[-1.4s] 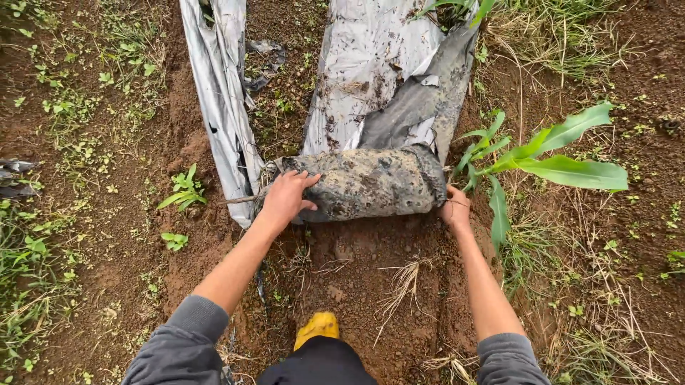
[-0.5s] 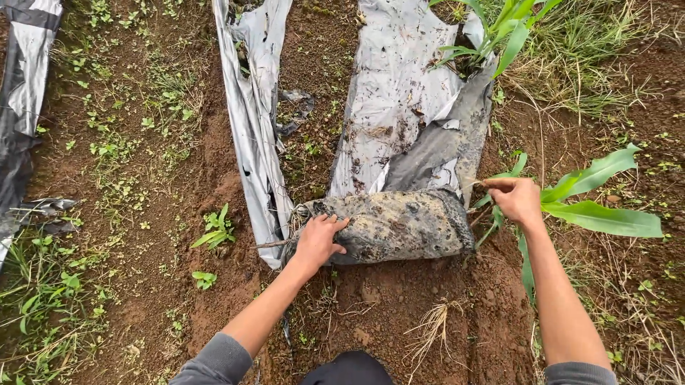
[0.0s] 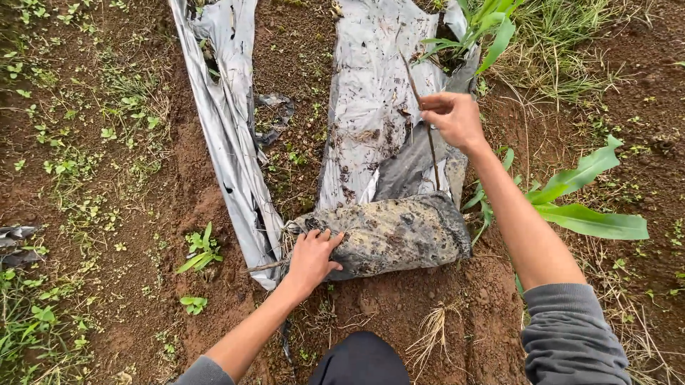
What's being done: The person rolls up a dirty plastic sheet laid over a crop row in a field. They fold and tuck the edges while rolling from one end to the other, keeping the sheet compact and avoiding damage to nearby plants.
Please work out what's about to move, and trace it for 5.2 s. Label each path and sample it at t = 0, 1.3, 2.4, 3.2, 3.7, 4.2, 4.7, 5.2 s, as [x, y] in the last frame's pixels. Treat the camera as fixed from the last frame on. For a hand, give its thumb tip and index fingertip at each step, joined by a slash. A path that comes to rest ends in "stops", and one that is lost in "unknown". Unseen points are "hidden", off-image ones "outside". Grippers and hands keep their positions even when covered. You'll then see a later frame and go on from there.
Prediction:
dirty rolled plastic sheet: [380, 236] [360, 189] [375, 136] [372, 104] [369, 86] [374, 72] [374, 78] [369, 85]
thin wooden stick: [425, 118] [338, 143] stops
left hand: [341, 266]/[341, 234] [228, 195]/[219, 195] [340, 168]/[343, 120] [326, 138]/[332, 101] [348, 121]/[356, 73] [341, 108]/[357, 68] [340, 60]/[365, 44] [344, 63]/[363, 47]
right hand: [423, 121]/[420, 102] [396, 206]/[384, 171] [383, 117]/[394, 104] [389, 118]/[385, 93] [382, 87]/[385, 68] [423, 43]/[422, 44] [465, 67]/[481, 75] [480, 78]/[476, 85]

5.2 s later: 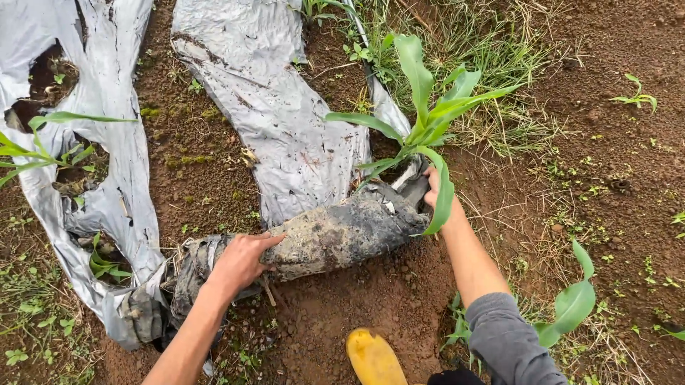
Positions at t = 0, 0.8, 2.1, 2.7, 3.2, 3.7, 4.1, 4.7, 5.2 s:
dirty rolled plastic sheet: [305, 242] [326, 237] [280, 276] [253, 299] [265, 285] [261, 289] [252, 293] [271, 288] [271, 287]
left hand: [267, 266]/[284, 235] [288, 265]/[314, 236] [247, 299]/[269, 274] [167, 311]/[160, 293] [128, 313]/[101, 322] [90, 297]/[109, 305] [65, 304]/[86, 319] [187, 275]/[144, 280] [193, 292]/[153, 294]
right hand: [424, 178]/[422, 178] [464, 124]/[458, 118] [284, 262]/[301, 209] [299, 312]/[281, 252] [300, 311]/[284, 254] [300, 307]/[286, 252] [302, 309]/[284, 253] [305, 309]/[281, 250] [311, 302]/[288, 247]

